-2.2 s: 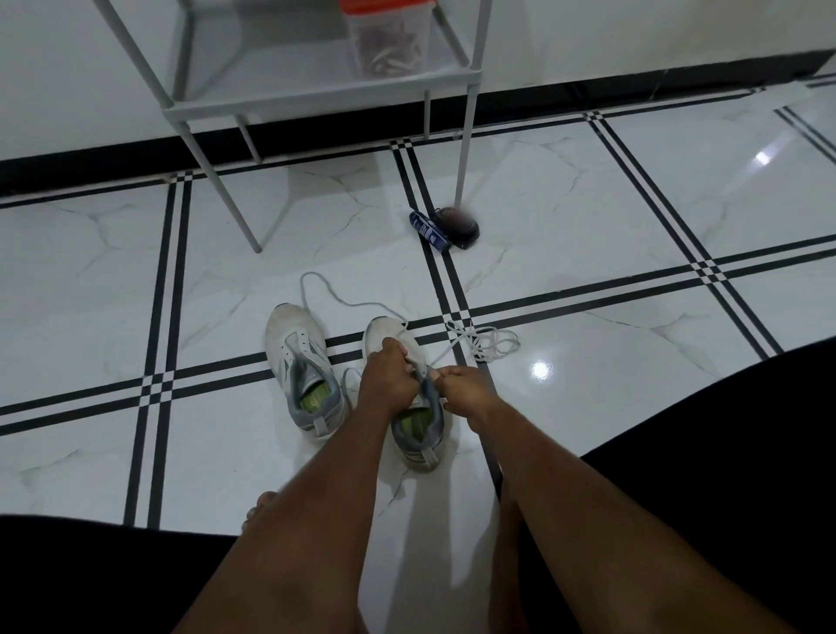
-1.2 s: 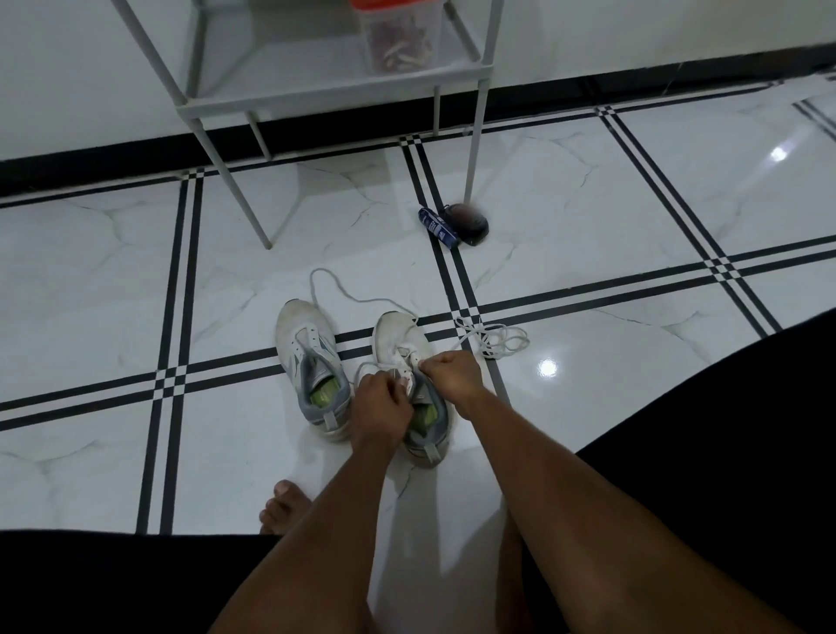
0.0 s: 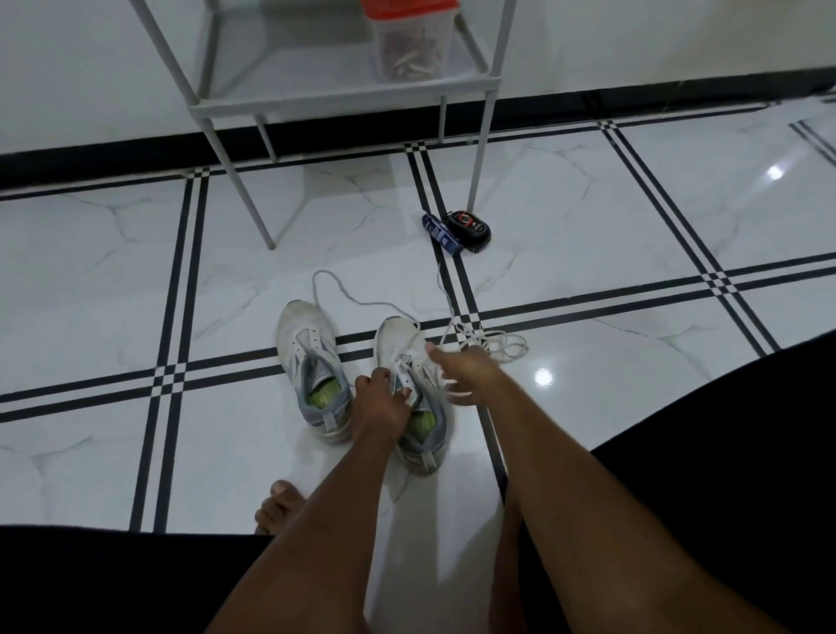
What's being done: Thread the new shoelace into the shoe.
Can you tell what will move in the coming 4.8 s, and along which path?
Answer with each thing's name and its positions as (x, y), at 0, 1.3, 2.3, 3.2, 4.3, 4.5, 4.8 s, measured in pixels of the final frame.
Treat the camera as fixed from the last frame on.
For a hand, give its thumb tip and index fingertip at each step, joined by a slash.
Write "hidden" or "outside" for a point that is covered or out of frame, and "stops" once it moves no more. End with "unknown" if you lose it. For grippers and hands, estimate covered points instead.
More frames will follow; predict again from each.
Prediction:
white shoelace: (425, 352) (425, 337) (439, 314) (422, 347) (414, 379) stops
left hand: (406, 390)/(388, 375) (407, 395)/(386, 378) (398, 341)/(403, 344) (406, 353)/(397, 367) (380, 409)/(391, 401) stops
right hand: (426, 350)/(439, 371) (431, 317)/(420, 319) (478, 295)/(483, 308) (434, 343)/(432, 353) (407, 386)/(406, 386) stops

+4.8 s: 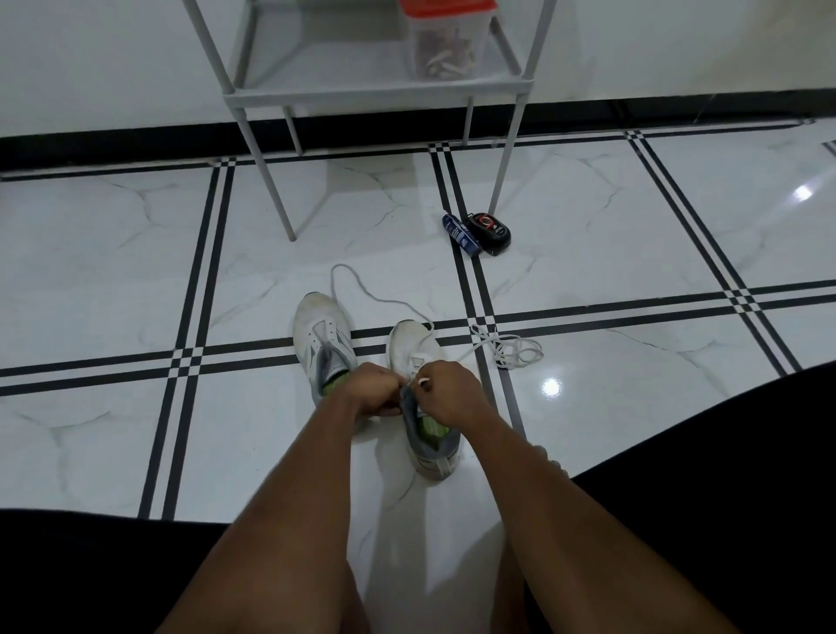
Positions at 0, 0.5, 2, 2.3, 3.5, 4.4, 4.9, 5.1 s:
white sneaker with green insole: (423, 399) (419, 381) (422, 376) stops
white shoelace: (422, 379) (411, 364) (395, 349) (402, 355) (429, 346) (428, 351) (431, 357) (432, 360)
left hand: (394, 402)/(407, 397) (399, 373)/(400, 378) (382, 328)/(366, 331) (387, 341)/(385, 329) (428, 364)/(427, 370) (421, 368)/(419, 365) (417, 374)/(415, 375) (415, 374)/(415, 372)
right hand: (416, 383)/(421, 387) (415, 386)/(458, 359) (417, 385)/(448, 390) (439, 377)/(448, 378) (453, 380)/(447, 393) (441, 365)/(438, 370) (435, 368)/(449, 386) (433, 368)/(446, 384)

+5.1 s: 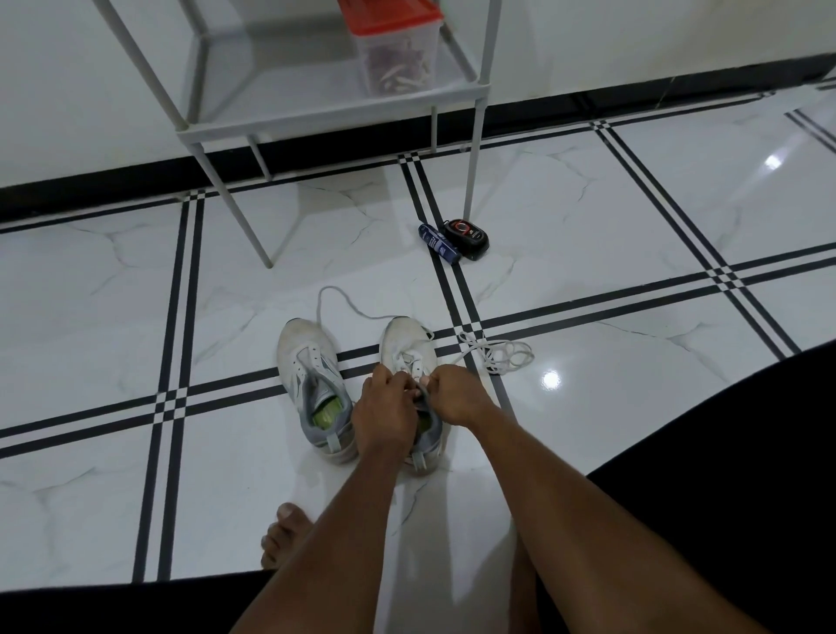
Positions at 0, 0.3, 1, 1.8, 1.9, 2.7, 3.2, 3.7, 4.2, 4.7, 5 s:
white sneaker with green insole: (417, 393) (416, 393) (410, 392) (412, 396) (410, 396) (404, 394) (402, 392) (406, 397) (407, 408) stops
white shoelace: (421, 375) (419, 371) (415, 382) (413, 376) (415, 376) (420, 360) (412, 369) (416, 374) (390, 341) (373, 352) (357, 368)
left hand: (404, 392)/(404, 390) (411, 392)/(410, 396) (401, 395)/(392, 406) (399, 396)/(391, 401) (397, 396)/(393, 404) (397, 392)/(390, 403) (394, 392)/(389, 400) (394, 365)/(383, 336) (403, 292)/(411, 314) (355, 334)/(367, 350) (352, 316)/(366, 326)
right hand: (423, 383)/(437, 398) (437, 378)/(433, 391) (429, 376)/(440, 392) (427, 391)/(435, 404) (423, 384)/(431, 395) (428, 339)/(430, 347) (426, 389)/(419, 389) (413, 379)/(423, 385) (414, 334)/(397, 349) (379, 326)/(374, 344) (369, 409)/(367, 420)

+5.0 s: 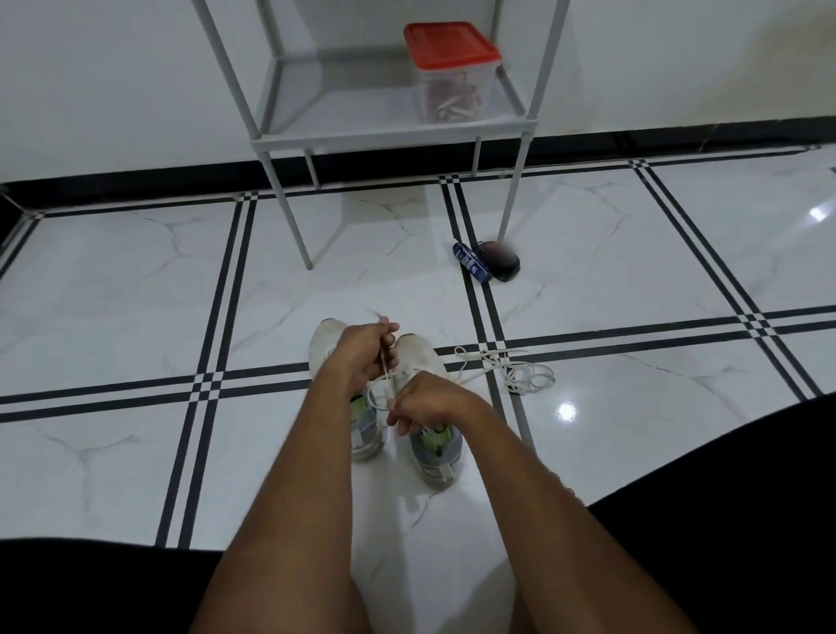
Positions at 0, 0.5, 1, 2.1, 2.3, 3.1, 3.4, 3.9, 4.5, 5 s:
white sneaker with green insole: (428, 412) (428, 409) (436, 410) (440, 419) (440, 418) (442, 416) (438, 413) (442, 415) stops
white shoelace: (387, 370) (392, 378) (430, 387) (434, 397) (435, 395) (442, 399) (444, 399) stops
left hand: (387, 321)/(399, 332) (380, 360)/(376, 375) (422, 383)/(420, 391) (419, 398)/(427, 395) (422, 400)/(431, 401) (426, 399)/(431, 383) (427, 391)/(429, 380) (432, 394)/(427, 384) (431, 399)/(426, 389) (434, 402)/(438, 390)
right hand: (394, 411)/(391, 421) (442, 378)/(457, 396) (451, 406)/(441, 401) (443, 399)/(452, 394) (451, 402)/(452, 399) (459, 397)/(457, 400) (458, 397)/(452, 399) (458, 398)/(451, 399) (457, 395)/(454, 402) (459, 398)/(457, 406)

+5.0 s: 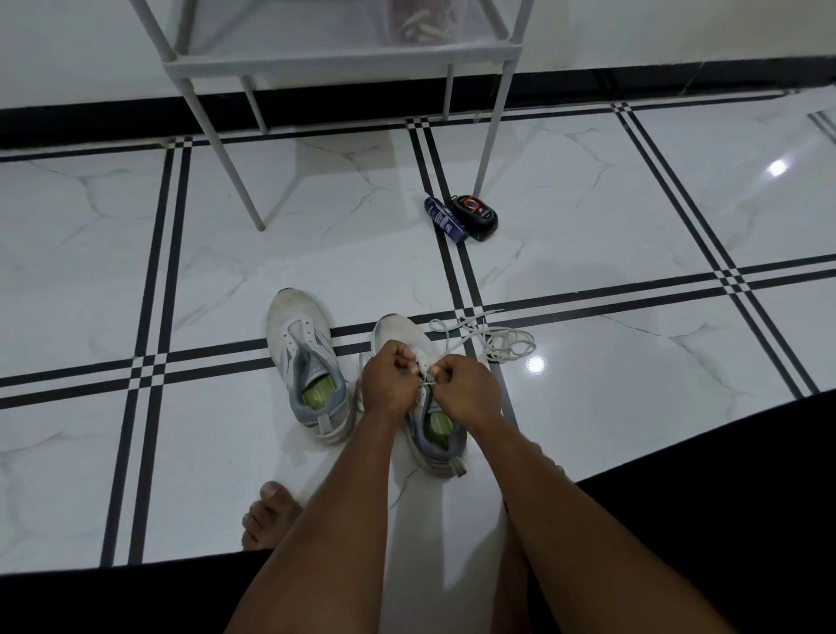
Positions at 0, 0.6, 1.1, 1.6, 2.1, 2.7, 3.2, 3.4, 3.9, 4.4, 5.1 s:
white shoelace: (425, 376) (430, 375) (434, 371) (438, 365) (438, 365) (439, 366) (438, 366) (435, 365) (415, 370) (438, 326) (439, 309)
left hand: (409, 377)/(413, 364) (415, 382)/(422, 389) (418, 374)/(426, 384) (423, 361)/(427, 376) (422, 364)/(431, 371) (424, 368)/(433, 377) (428, 370)/(437, 379) (423, 369)/(432, 375) (393, 379)/(389, 384) (388, 392)/(386, 389) (391, 386)/(387, 397)
right hand: (437, 372)/(435, 381) (436, 383)/(444, 385) (450, 370)/(446, 380) (455, 364)/(459, 378) (451, 365)/(450, 378) (453, 369)/(448, 386) (447, 371)/(446, 380) (446, 365)/(448, 384) (424, 367)/(422, 370) (470, 267)/(468, 270) (462, 269)/(460, 269)

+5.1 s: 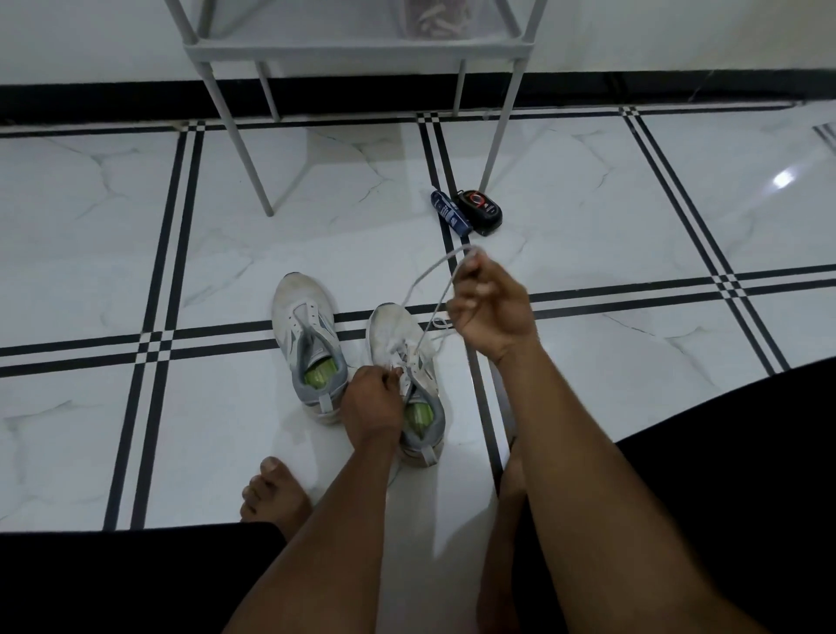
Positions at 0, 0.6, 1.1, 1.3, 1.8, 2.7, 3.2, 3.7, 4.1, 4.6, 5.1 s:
white sneaker with green insole: (410, 383) (409, 383) (410, 384) (411, 387) (415, 405) (412, 395) (412, 386) stops
white shoelace: (441, 295) (416, 343) (421, 328) (426, 322) (446, 280) (451, 321) (420, 345) (414, 361) (415, 358) (413, 360) (409, 360)
left hand: (391, 371)/(387, 382) (391, 369)/(386, 383) (395, 369)/(387, 382) (398, 361)/(386, 373) (399, 227)/(420, 239) (393, 364)/(394, 372) (420, 353)/(382, 368) (414, 368)/(389, 371) (413, 364)/(394, 374) (411, 364)/(395, 374) (403, 364)/(397, 374)
right hand: (465, 258)/(463, 258) (413, 349)/(432, 367) (423, 303)/(435, 295) (424, 298)/(419, 306) (440, 238)/(447, 254) (467, 270)/(459, 278) (422, 343)/(427, 356) (423, 365)/(420, 371) (424, 365)/(417, 373) (425, 376)/(415, 382) (418, 374)/(420, 387)

